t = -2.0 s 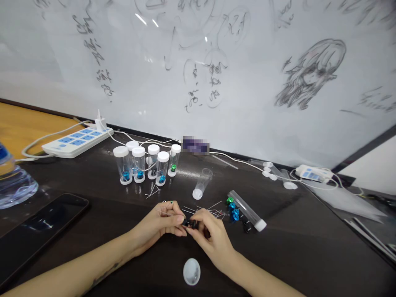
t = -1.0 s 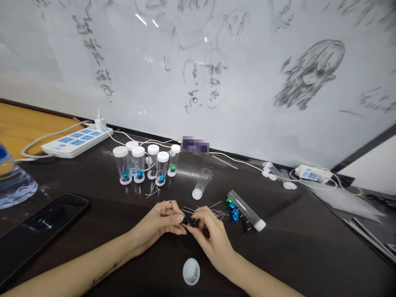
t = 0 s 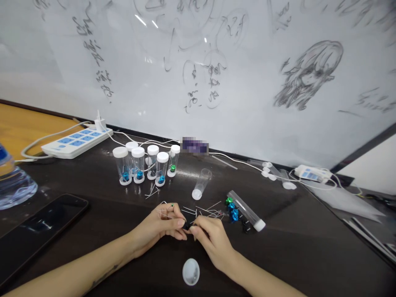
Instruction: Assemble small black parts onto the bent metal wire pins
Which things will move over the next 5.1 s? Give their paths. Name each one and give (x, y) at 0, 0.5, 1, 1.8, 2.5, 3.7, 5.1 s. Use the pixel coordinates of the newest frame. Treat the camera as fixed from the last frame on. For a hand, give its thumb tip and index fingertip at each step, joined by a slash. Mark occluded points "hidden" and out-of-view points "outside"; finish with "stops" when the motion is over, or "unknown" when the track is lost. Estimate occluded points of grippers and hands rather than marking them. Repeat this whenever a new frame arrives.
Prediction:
right hand: (190, 226)/(194, 236) (191, 228)/(191, 226) (189, 228)/(191, 227) (191, 229)/(190, 228) (191, 230)/(191, 224) (192, 227)/(191, 225) (189, 229)/(192, 229)

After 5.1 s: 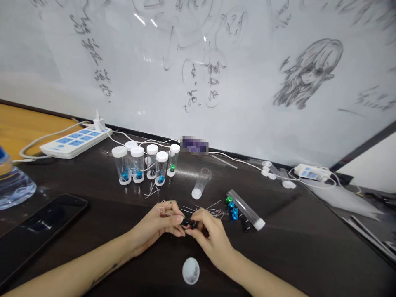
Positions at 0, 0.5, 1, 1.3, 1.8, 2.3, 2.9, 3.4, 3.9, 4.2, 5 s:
right hand: (189, 228)/(192, 228) (188, 228)/(193, 233) (190, 226)/(195, 240) (200, 226)/(195, 239) (193, 224)/(194, 236) (196, 223)/(191, 229) (194, 225)/(190, 219) (192, 225)/(191, 222) (191, 227)/(190, 226) (191, 226)/(194, 235) (190, 228)/(192, 229)

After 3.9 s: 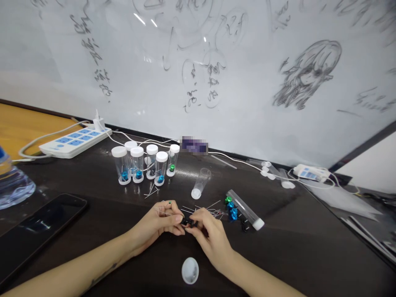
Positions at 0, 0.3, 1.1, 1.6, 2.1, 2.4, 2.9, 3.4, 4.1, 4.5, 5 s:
right hand: (190, 227)/(190, 226) (190, 226)/(193, 235) (189, 228)/(192, 229) (189, 229)/(192, 231) (191, 225)/(192, 229) (190, 227)/(191, 228) (188, 229)/(191, 231) (189, 227)/(192, 230) (191, 225)/(193, 236) (189, 230)/(193, 236) (188, 228)/(191, 231)

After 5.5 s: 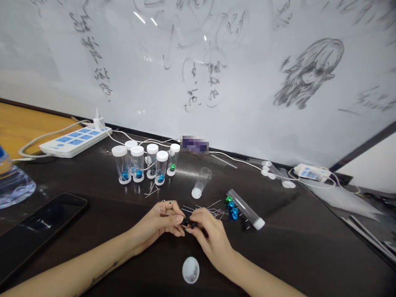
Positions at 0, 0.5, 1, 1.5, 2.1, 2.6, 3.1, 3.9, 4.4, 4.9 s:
right hand: (191, 227)/(190, 225) (189, 229)/(191, 227) (189, 230)/(190, 223) (191, 225)/(193, 231) (190, 229)/(191, 227) (190, 229)/(192, 230) (190, 227)/(193, 233) (192, 227)/(190, 224) stops

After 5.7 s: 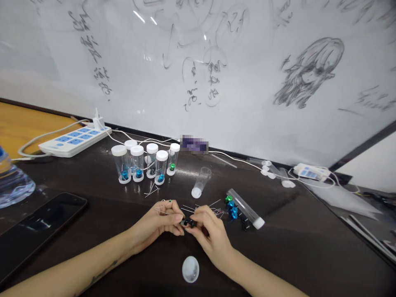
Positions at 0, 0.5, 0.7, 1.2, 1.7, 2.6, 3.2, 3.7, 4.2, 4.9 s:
right hand: (191, 227)/(190, 224) (189, 228)/(191, 227) (190, 226)/(193, 231) (190, 225)/(192, 227) (189, 227)/(195, 236) (191, 225)/(193, 234) (190, 227)/(190, 225) (189, 227)/(191, 227) (188, 227)/(193, 233) (188, 229)/(192, 229)

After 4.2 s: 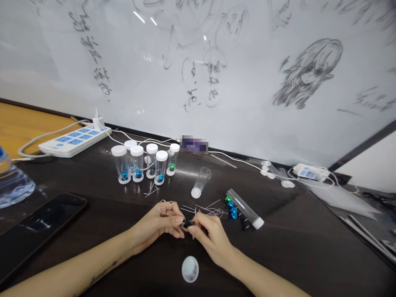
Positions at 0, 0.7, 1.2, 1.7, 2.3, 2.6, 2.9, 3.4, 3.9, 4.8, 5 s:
right hand: (188, 227)/(192, 233) (187, 229)/(191, 229) (188, 227)/(192, 234) (188, 229)/(190, 229) (188, 229)/(188, 227) (190, 226)/(194, 240) (191, 227)/(190, 222) (191, 225)/(193, 233) (191, 225)/(192, 230) (190, 224)/(192, 231) (189, 228)/(189, 223)

